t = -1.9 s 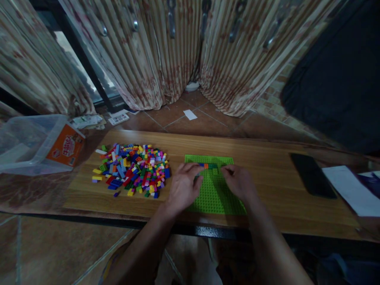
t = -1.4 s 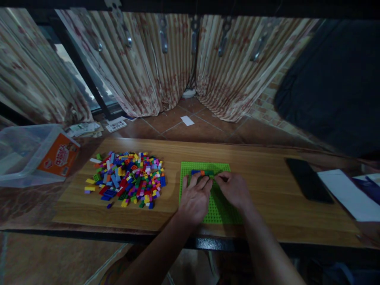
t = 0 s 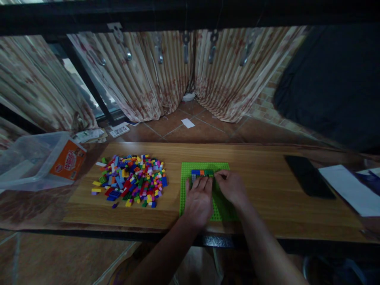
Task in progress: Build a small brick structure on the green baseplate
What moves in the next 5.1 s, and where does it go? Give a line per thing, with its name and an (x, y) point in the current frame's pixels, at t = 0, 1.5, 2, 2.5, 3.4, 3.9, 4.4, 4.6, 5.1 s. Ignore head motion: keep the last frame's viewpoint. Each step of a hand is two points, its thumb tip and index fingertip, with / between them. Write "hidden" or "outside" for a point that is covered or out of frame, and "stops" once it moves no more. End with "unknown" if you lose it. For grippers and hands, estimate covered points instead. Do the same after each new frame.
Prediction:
orange brick: hidden hidden hidden hidden (201, 179) (220, 177) (213, 183) stops
grey brick: hidden hidden hidden hidden (197, 182) (193, 182) (203, 199) (204, 200) (211, 207)
left hand: (209, 191)/(213, 180) (173, 175)/(176, 166) (107, 185)/(109, 175) (111, 183)/(111, 174) (199, 180)/(198, 180) (196, 177)/(196, 176) (205, 192)/(209, 185) (206, 193)/(210, 185) (213, 200)/(217, 188)

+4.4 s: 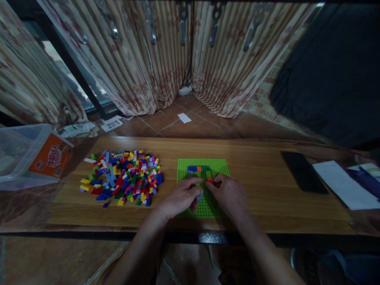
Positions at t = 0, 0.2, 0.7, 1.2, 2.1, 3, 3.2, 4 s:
grey brick: (199, 197) (200, 198) (208, 205) (208, 205) (188, 186) (209, 201) hidden hidden
left hand: (202, 190)/(206, 182) (203, 190)/(207, 182) (210, 197)/(214, 185) (209, 196)/(212, 182) (191, 186)/(194, 179) (209, 201)/(211, 184) (211, 204)/(211, 182) (214, 208)/(211, 188)
right hand: (208, 182)/(212, 186) (206, 182)/(212, 185) (214, 178)/(211, 181) (214, 177)/(211, 181) (214, 178)/(212, 181) (213, 180)/(211, 183) stops

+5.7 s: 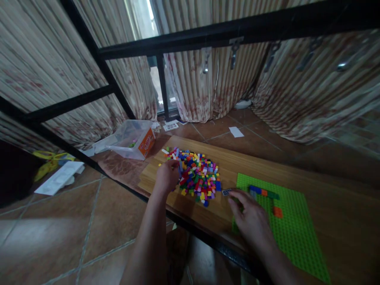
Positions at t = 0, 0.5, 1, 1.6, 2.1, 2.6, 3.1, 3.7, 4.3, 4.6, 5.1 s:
grey brick: (226, 192) (218, 193) (218, 193) (218, 191) stops
orange brick: hidden hidden hidden hidden hidden hidden hidden hidden (261, 200) (284, 218) (276, 217)
left hand: (176, 168)/(180, 163) (168, 183)/(173, 180) (181, 179)/(185, 172) (183, 178)/(186, 174) (190, 156)/(190, 152) (192, 156)/(190, 153) (193, 157)/(188, 156) (195, 156)/(193, 150) (267, 199)/(260, 187) (273, 210)/(272, 205) (276, 227)/(273, 217)
right hand: (232, 199)/(227, 194) (222, 198)/(218, 192) (222, 198)/(218, 193) (223, 197)/(218, 195) (225, 196)/(218, 194) (226, 195)/(220, 194) (214, 200)/(210, 201) (219, 198)/(212, 197) (264, 205)/(259, 198) (287, 223)/(282, 217) (282, 222)/(277, 216)

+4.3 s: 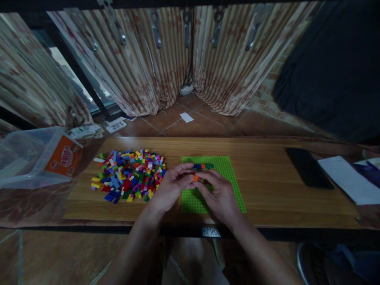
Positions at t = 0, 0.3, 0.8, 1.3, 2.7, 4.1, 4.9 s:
orange brick: (196, 178) (217, 184) stops
left hand: (197, 177)/(195, 166) (204, 183)/(206, 178) (211, 195)/(212, 186) (212, 195)/(214, 184) (214, 202)/(216, 186) (154, 162)/(158, 159) (137, 164)/(141, 161)
right hand: (196, 183)/(193, 177) (218, 187)/(215, 184) (217, 187)/(213, 184) (218, 185)/(214, 183) (217, 183)/(214, 186) (217, 181)/(215, 182) (174, 193)/(170, 186)

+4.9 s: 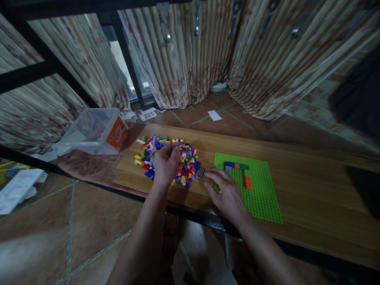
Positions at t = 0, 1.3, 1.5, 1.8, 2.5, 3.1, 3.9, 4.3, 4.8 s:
grey brick: (201, 173) (253, 176) (243, 181) (238, 182) (242, 183) stops
left hand: (180, 148)/(182, 146) (228, 174)/(233, 170) (231, 180)/(237, 174) (233, 184)/(238, 178) (234, 185)/(239, 176) (241, 185)/(242, 183) stops
right hand: (207, 182)/(203, 175) (253, 178)/(251, 173) (244, 182)/(241, 180) (242, 183)/(240, 182) (267, 176)/(260, 177) (259, 178)/(253, 181) (249, 183)/(248, 184) stops

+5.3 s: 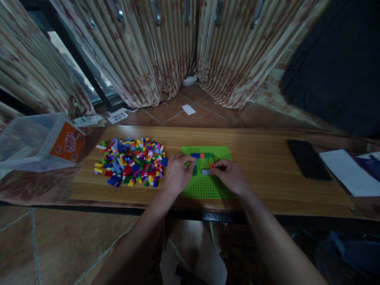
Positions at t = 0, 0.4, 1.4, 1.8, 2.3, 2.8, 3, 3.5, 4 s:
left hand: (193, 164)/(197, 163) (201, 167)/(201, 169) (203, 173)/(205, 168) (223, 200)/(217, 177) (223, 195)/(219, 177) (153, 148)/(152, 143) (129, 145)/(127, 142) (79, 153)/(75, 151) (39, 166)/(31, 164)
right hand: (212, 169)/(212, 169) (213, 169)/(212, 169) (221, 163)/(219, 166) (222, 162)/(220, 165) (220, 161)/(219, 163) (214, 154)/(214, 157) (185, 172)/(182, 173) (163, 178)/(161, 177) (133, 190)/(131, 192)

